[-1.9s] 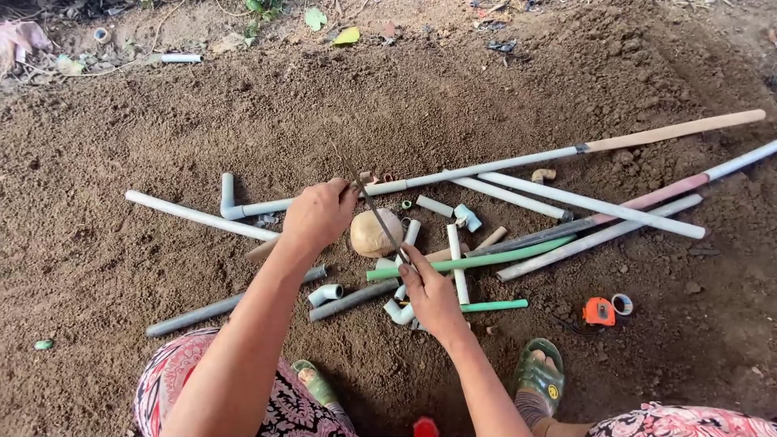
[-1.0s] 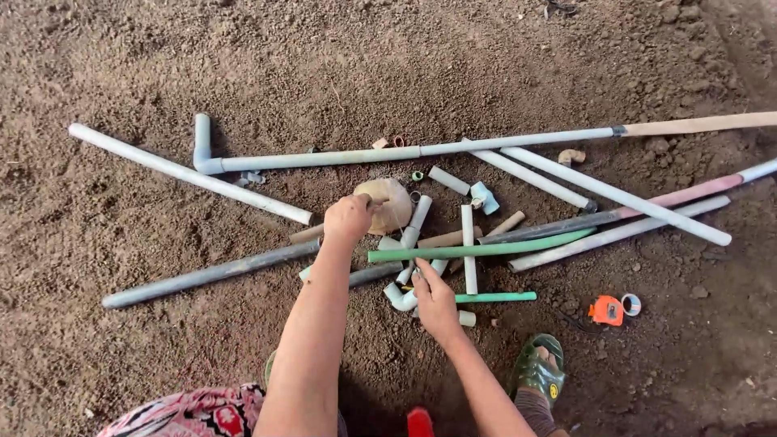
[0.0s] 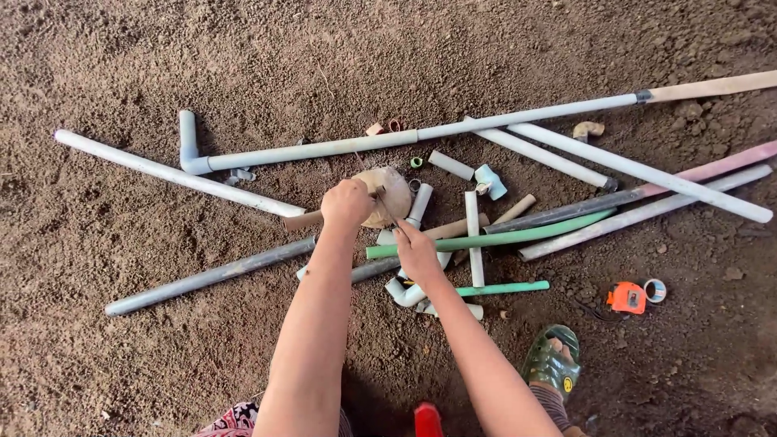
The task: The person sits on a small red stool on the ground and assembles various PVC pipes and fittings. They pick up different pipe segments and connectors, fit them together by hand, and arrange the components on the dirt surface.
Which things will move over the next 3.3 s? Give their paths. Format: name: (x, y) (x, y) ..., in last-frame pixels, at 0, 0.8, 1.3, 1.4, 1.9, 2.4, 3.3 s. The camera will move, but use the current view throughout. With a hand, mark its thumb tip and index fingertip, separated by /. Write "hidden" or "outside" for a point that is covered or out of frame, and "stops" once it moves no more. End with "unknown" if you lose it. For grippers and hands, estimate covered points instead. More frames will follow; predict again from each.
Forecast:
hacksaw blade with dark handle: (385, 209) (386, 219) (380, 213) (381, 220) (376, 203) (375, 203) (382, 226)
short brown pipe: (316, 218) (318, 221) (319, 220) (320, 220) (321, 226) (321, 240) (313, 242)
left hand: (365, 198)/(358, 199) (361, 199)/(360, 204) (362, 199)/(361, 204) (362, 198)/(362, 205) (363, 203)/(363, 210) (363, 210)/(362, 212) (367, 215)/(357, 212)
right hand: (397, 226)/(398, 216) (399, 250)/(402, 235) (390, 248)/(395, 236) (387, 248)/(392, 236) (392, 241)/(394, 230) (384, 243)/(387, 232) (397, 266)/(402, 248)

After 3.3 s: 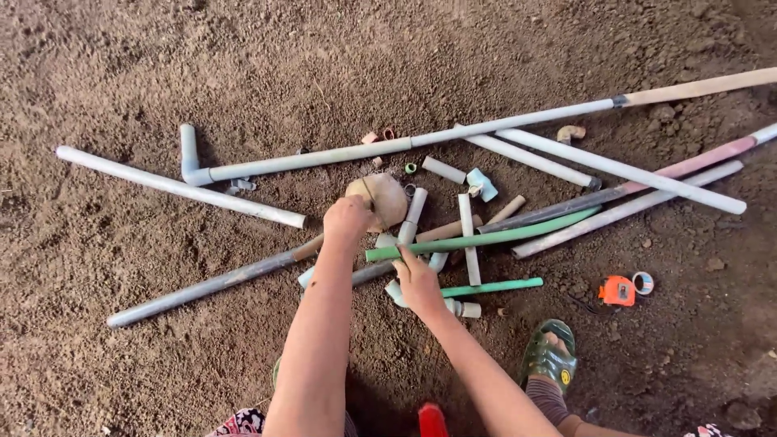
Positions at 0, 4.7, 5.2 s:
hacksaw blade with dark handle: (382, 226) (473, 258) (473, 258)
short brown pipe: (316, 245) (338, 245) (338, 245)
right hand: (398, 263)/(402, 247) outside (313, 151)/(307, 148)

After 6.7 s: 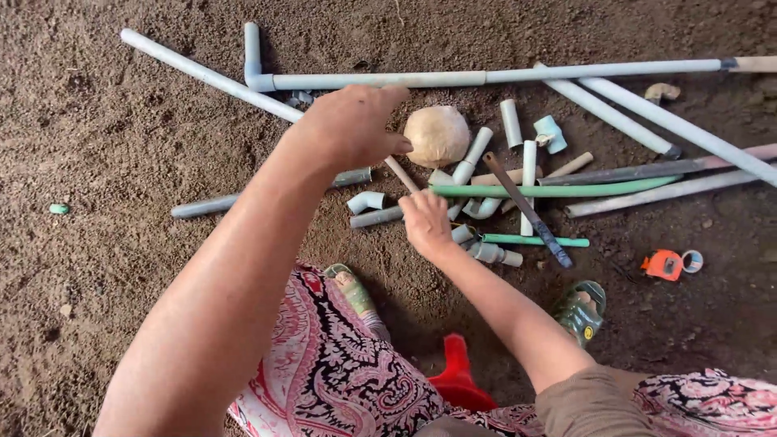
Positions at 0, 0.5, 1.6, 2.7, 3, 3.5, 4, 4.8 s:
hacksaw blade with dark handle: (528, 210) (528, 210) (515, 219) (472, 276) stops
long gray and tan pipe with elbow: (552, 73) (552, 73) (552, 73) (552, 73) (552, 73) (552, 73) (541, 79) (695, 87)
long green pipe: (555, 191) (555, 191) (555, 191) (513, 191) (476, 188) stops
left hand: (405, 144)/(407, 92) (409, 171)/(406, 108) (436, 178)/(437, 122) (463, 183)/(458, 142) (468, 183)/(470, 142) (474, 227)/(491, 170) (509, 239)/(493, 190) (432, 184)/(415, 140)
right hand: (410, 215)/(402, 210) (371, 196)/(367, 185) (526, 230)/(526, 230) (537, 187)/(530, 184) (478, 174)/(476, 181) (615, 93)/(611, 93) (514, 69)/(512, 76) (640, 62)/(634, 70)

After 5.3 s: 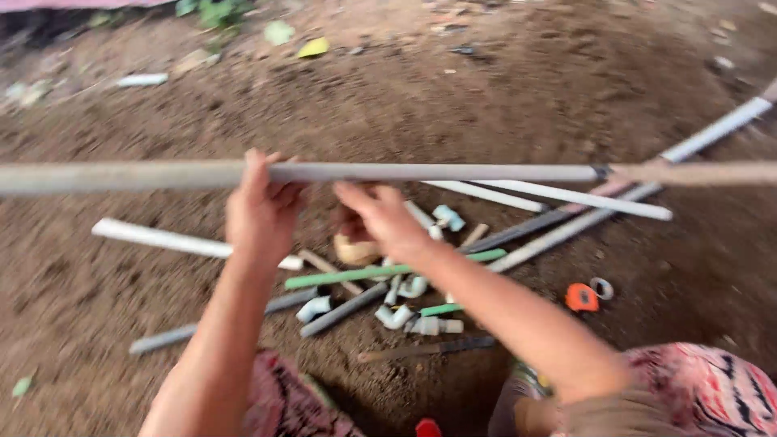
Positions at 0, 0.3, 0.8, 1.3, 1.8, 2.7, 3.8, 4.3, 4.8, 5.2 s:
long gray and tan pipe with elbow: (376, 172) (337, 181) (464, 15) (620, 40) (718, 139) (658, 151) (643, 152) (564, 167) (568, 167) (578, 161)
left hand: (257, 155)/(281, 157) (248, 151)/(269, 159) (387, 222)/(370, 189) (387, 343)/(395, 300) (384, 324)/(373, 320) (445, 256)/(423, 234) (436, 238)/(416, 228) (438, 229)/(418, 228) (435, 234)/(410, 230) (428, 237)/(410, 239)
right hand: (335, 185)/(336, 203) (419, 214)/(412, 165) (434, 62)/(465, 42) outside (705, 102)/(689, 118) (481, 197)/(472, 206) (479, 174)/(469, 197) (457, 181)/(450, 207) (462, 183)/(450, 204) (455, 188)/(448, 209)

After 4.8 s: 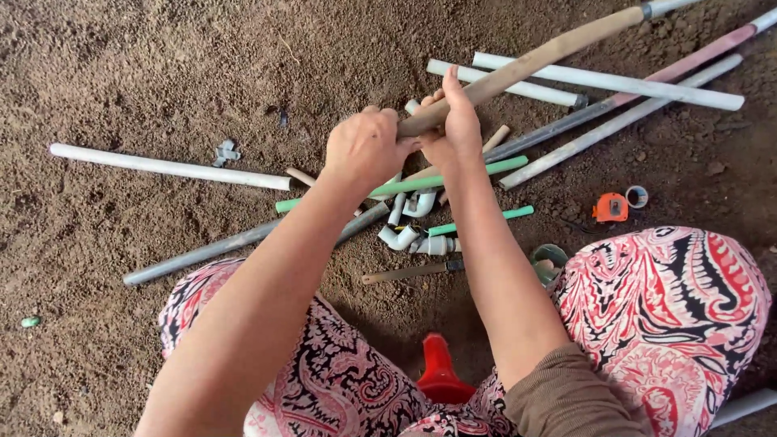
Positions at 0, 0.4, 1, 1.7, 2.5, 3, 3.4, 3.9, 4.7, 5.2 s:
long gray and tan pipe with elbow: (607, 27) (623, 16) (597, 50) (633, 17) (633, 17) (633, 17) (633, 17) (633, 17) (645, 26) (673, 14)
long green pipe: (403, 187) (403, 187) (403, 187) (409, 192) (400, 203) stops
short white pipe: (455, 184) (455, 184) (455, 184) (455, 184) (455, 184) (455, 184) (455, 184) (418, 176) (346, 186) (346, 184)
thin tan pipe: (494, 141) (494, 141) (494, 141) (494, 141) (480, 153) (467, 150) (479, 175) (524, 177) stops
left hand: (423, 140)/(392, 137) (414, 144)/(393, 149) (349, 161)/(341, 135) (334, 176)/(329, 153) (358, 162)/(354, 143) (348, 186)/(344, 164) (341, 182)/(338, 157) (337, 191)/(332, 166) (336, 200)/(334, 192) (336, 204)/(333, 188)
right hand: (456, 68)/(442, 99) (448, 76)/(440, 107) (410, 152)/(424, 162) (435, 197)/(437, 187) (476, 153)/(481, 156) (494, 138)/(532, 120) (477, 159)/(513, 134) (439, 190)/(440, 178) (436, 143)/(438, 152) (405, 135)/(391, 146)

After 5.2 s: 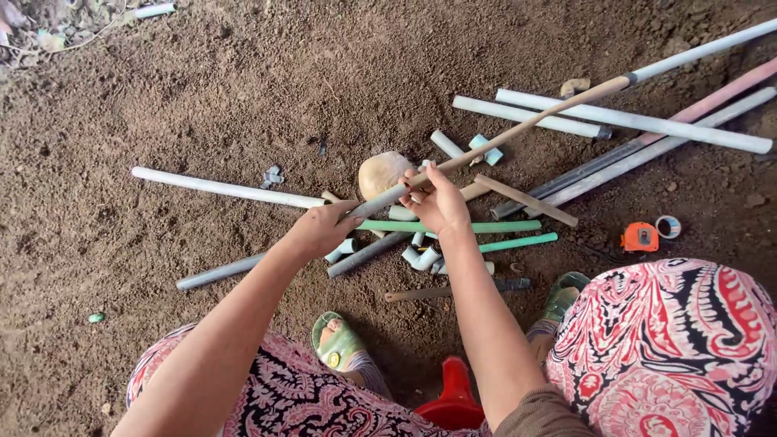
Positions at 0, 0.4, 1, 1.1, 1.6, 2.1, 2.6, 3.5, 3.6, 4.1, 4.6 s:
long gray and tan pipe with elbow: (686, 57) (716, 24) (763, 9) (763, 11) (759, 10) (765, 3) outside outside outside outside outside
short white pipe: (373, 205) (368, 169) (413, 152) (417, 151) (416, 166) (423, 172) (431, 170) (493, 163) (481, 162) (471, 134) (441, 138)
left hand: (362, 223)/(361, 208) (357, 185)/(357, 172) (405, 165)/(407, 158) (408, 165)/(407, 158) (417, 180)/(413, 161) (423, 196)/(420, 165) (432, 180)/(423, 172) (460, 310)/(470, 256) (477, 349)/(481, 275) (447, 345)/(459, 271) (413, 184)/(409, 138)
right hand: (430, 162)/(417, 171) (429, 117)/(422, 128) (469, 111)/(467, 115) (469, 112)/(466, 117) (472, 119)/(470, 122) (481, 122)/(478, 128) (477, 131)/(474, 141) (545, 118)/(543, 123) (529, 119)/(527, 125) (538, 78)/(538, 93) (499, 92)/(503, 106)

